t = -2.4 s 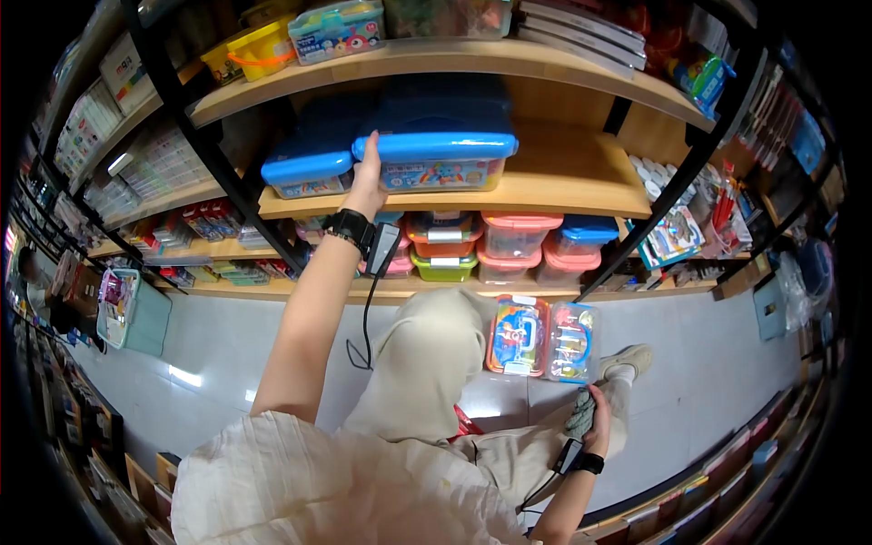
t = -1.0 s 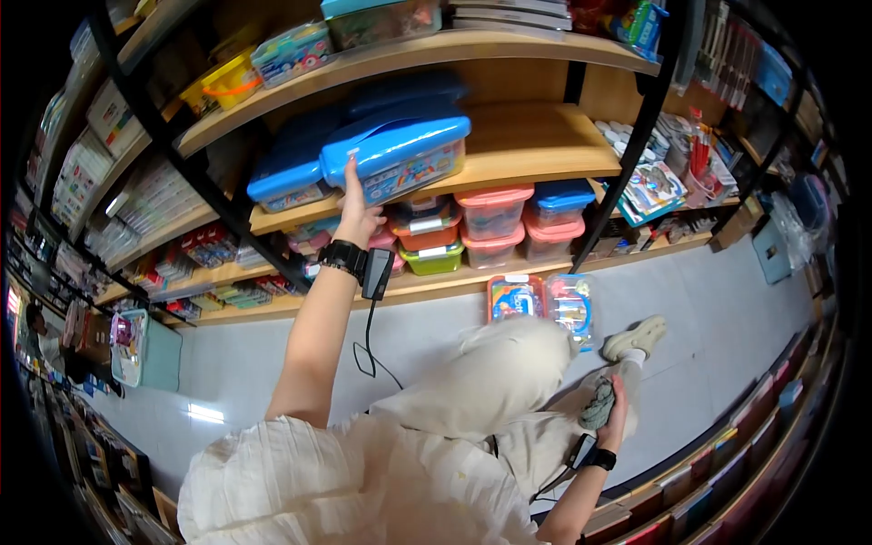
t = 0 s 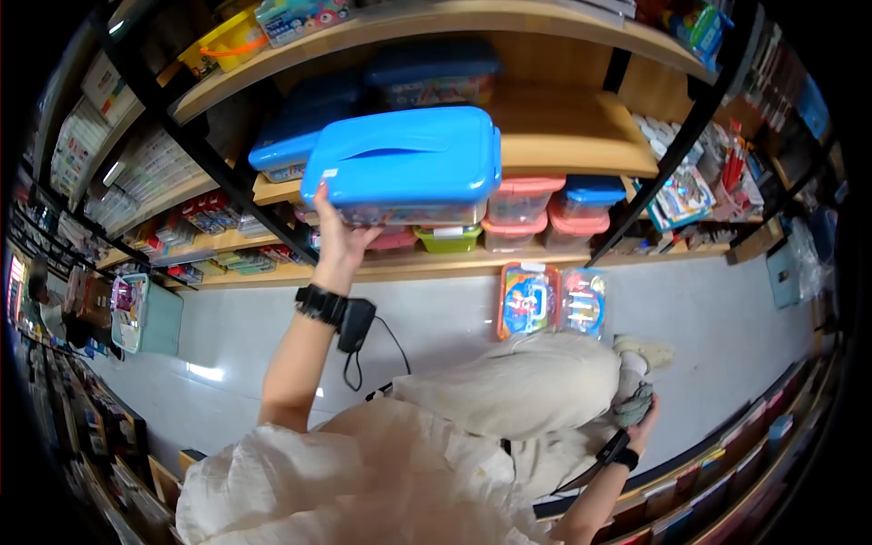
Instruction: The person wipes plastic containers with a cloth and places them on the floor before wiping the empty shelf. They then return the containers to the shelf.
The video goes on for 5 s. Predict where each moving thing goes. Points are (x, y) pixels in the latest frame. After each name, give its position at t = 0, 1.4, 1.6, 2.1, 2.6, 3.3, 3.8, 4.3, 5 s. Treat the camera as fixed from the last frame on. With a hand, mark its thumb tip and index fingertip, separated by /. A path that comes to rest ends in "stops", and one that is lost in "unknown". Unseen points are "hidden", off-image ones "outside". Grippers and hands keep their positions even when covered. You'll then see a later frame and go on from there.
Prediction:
large blue-lidded plastic box: (405, 163) (442, 307) (443, 310) (442, 314) (440, 311) (456, 289) stops
gray-green cloth: (632, 405) (633, 440) (632, 433) (628, 432) (632, 429) (639, 402) (619, 362) (624, 422) (624, 434)
left hand: (320, 179)/(345, 187) (412, 308)/(420, 315) (413, 311)/(421, 318) (420, 316)/(427, 332) (416, 313)/(423, 324) (440, 297)/(445, 321) (440, 114)/(450, 119) (421, 57)/(432, 65) (423, 54)/(436, 70)
right hand: (654, 389)/(645, 383) (655, 424)/(649, 418) (655, 418)/(649, 413) (651, 416)/(645, 411) (653, 413)/(648, 405) (658, 387)/(651, 380) (640, 344)/(631, 341) (649, 411)/(646, 399) (651, 424)/(649, 413)

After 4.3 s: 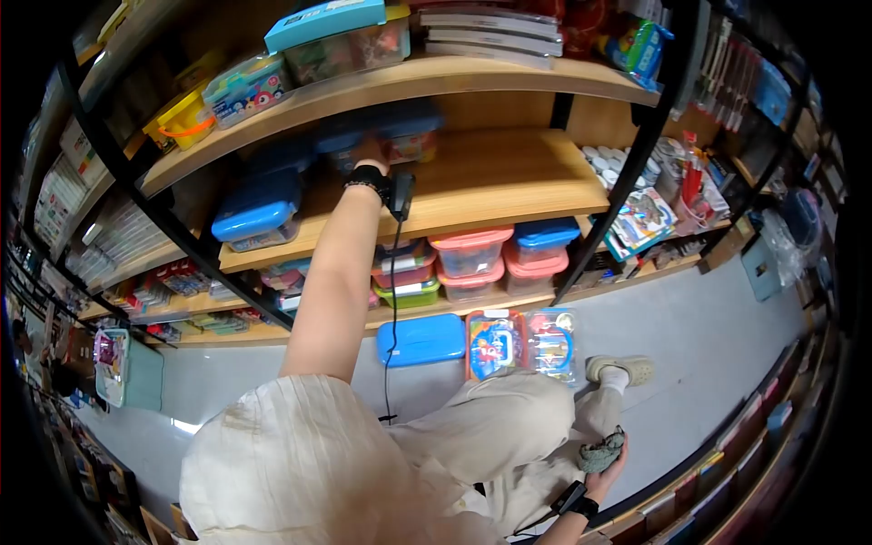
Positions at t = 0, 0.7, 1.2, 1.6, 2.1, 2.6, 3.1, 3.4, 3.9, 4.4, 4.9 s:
large blue-lidded plastic box: (381, 136) (381, 133) (384, 184) (383, 183) (386, 176) (379, 177) (383, 175) (389, 178) (387, 180) (374, 270) (387, 386)
gray-green cloth: (601, 452) (603, 463) (603, 458) (605, 464) stops
left hand: (365, 121)/(377, 128) (367, 118)/(380, 133) (356, 168)/(364, 195) (338, 170)/(371, 200) (367, 161)/(384, 179) (358, 178)/(374, 199) (360, 176)/(366, 209) (363, 159)/(361, 188) (368, 156)/(390, 141) (350, 255)/(347, 242) (392, 396)/(390, 379)
right hand: (626, 438)/(621, 427) (630, 450)/(627, 439) (629, 445)/(626, 433) (630, 453)/(629, 440) (631, 461)/(627, 451) (632, 455)/(630, 444) (632, 455)/(628, 445) (631, 452)/(626, 443) (628, 451)/(624, 442) (627, 451)/(620, 443) (630, 457)/(626, 446)

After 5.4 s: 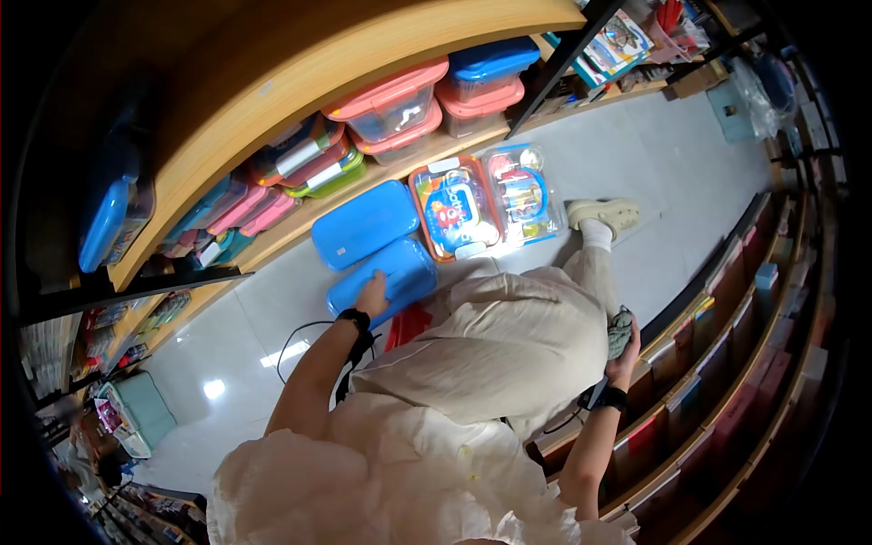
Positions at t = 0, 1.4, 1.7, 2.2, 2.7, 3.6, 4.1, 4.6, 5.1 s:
gray-green cloth: (619, 332) (616, 333) (614, 329) (611, 322) (612, 319) (605, 310) (596, 304) (586, 300) (615, 315)
left hand: (386, 297)/(380, 277) (451, 258)/(454, 230) (461, 262)/(455, 226) (463, 272)/(458, 234) (515, 248)/(539, 223) (528, 229)/(520, 224) (109, 259)/(131, 259) (84, 240)/(107, 244) (85, 248)/(116, 244)

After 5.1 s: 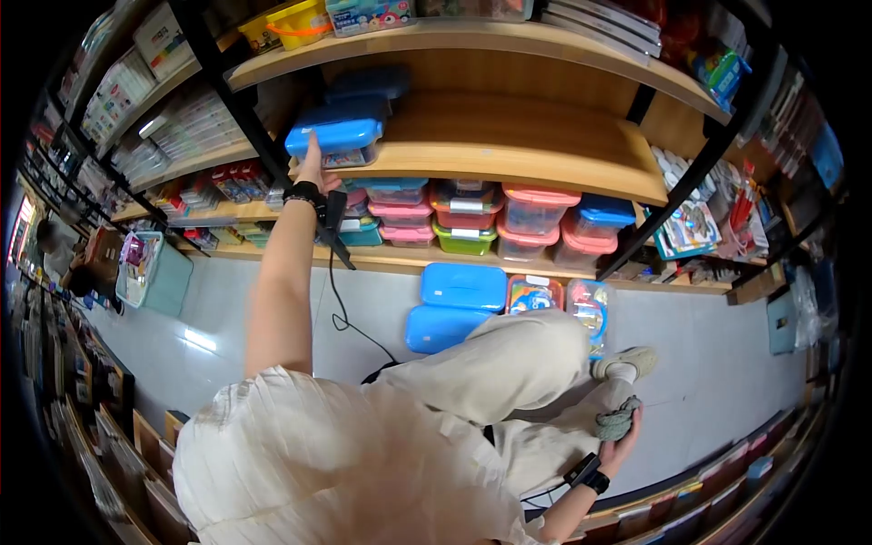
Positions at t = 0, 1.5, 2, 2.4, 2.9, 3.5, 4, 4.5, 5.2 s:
small blue-lidded plastic box: (337, 136) (332, 137) (331, 137) (332, 145) (288, 263) (327, 342) (375, 304) (378, 302) (388, 288)
gray-green cloth: (617, 420) (573, 341) (553, 357) (556, 403) (561, 413) (558, 391) (549, 390) (557, 400) (572, 336)
left hand: (313, 128)/(322, 151) (320, 146)/(332, 153) (319, 148)/(332, 153) (313, 156)/(331, 155) (266, 277)/(279, 267) (316, 345)/(328, 348) (371, 309)/(378, 316) (373, 310)/(378, 318) (345, 300)/(345, 310)
right hand: (638, 410)/(640, 397) (641, 478)/(649, 422) (626, 394)/(591, 423) (554, 449)/(596, 430) (566, 423)/(585, 392) (574, 384)/(590, 361) (567, 373)/(586, 358) (582, 376)/(601, 355) (595, 312)/(585, 297)

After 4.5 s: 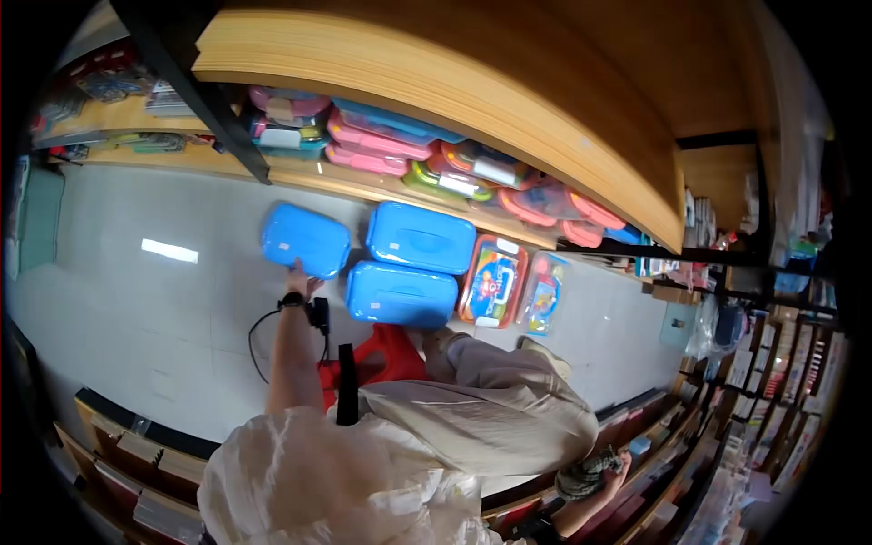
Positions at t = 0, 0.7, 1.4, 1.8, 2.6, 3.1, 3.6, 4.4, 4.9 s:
small blue-lidded plastic box: (305, 240) (318, 221) stops
small blue-lidded plastic box: outside outside outside outside (210, 182) (245, 334) (285, 289) (302, 282) (302, 282)
gray-green cloth: (586, 476) (602, 413) (503, 398) (501, 404) (501, 414) (494, 399) (509, 422) (536, 438) (436, 358)
left hand: (297, 249)/(300, 253) (272, 262)/(272, 277) outside outside (114, 293)/(150, 272) (230, 351)/(235, 342) (286, 300)/(285, 303) (317, 303)/(313, 311) (432, 375)/(429, 330)
right hand: (615, 469)/(625, 443) (630, 402)/(624, 381) (529, 383)/(532, 364) (520, 394)/(527, 376) (528, 404)/(530, 379) (523, 391)/(517, 355) (534, 415)/(543, 395) (560, 425)/(567, 406) (434, 398)/(455, 346)

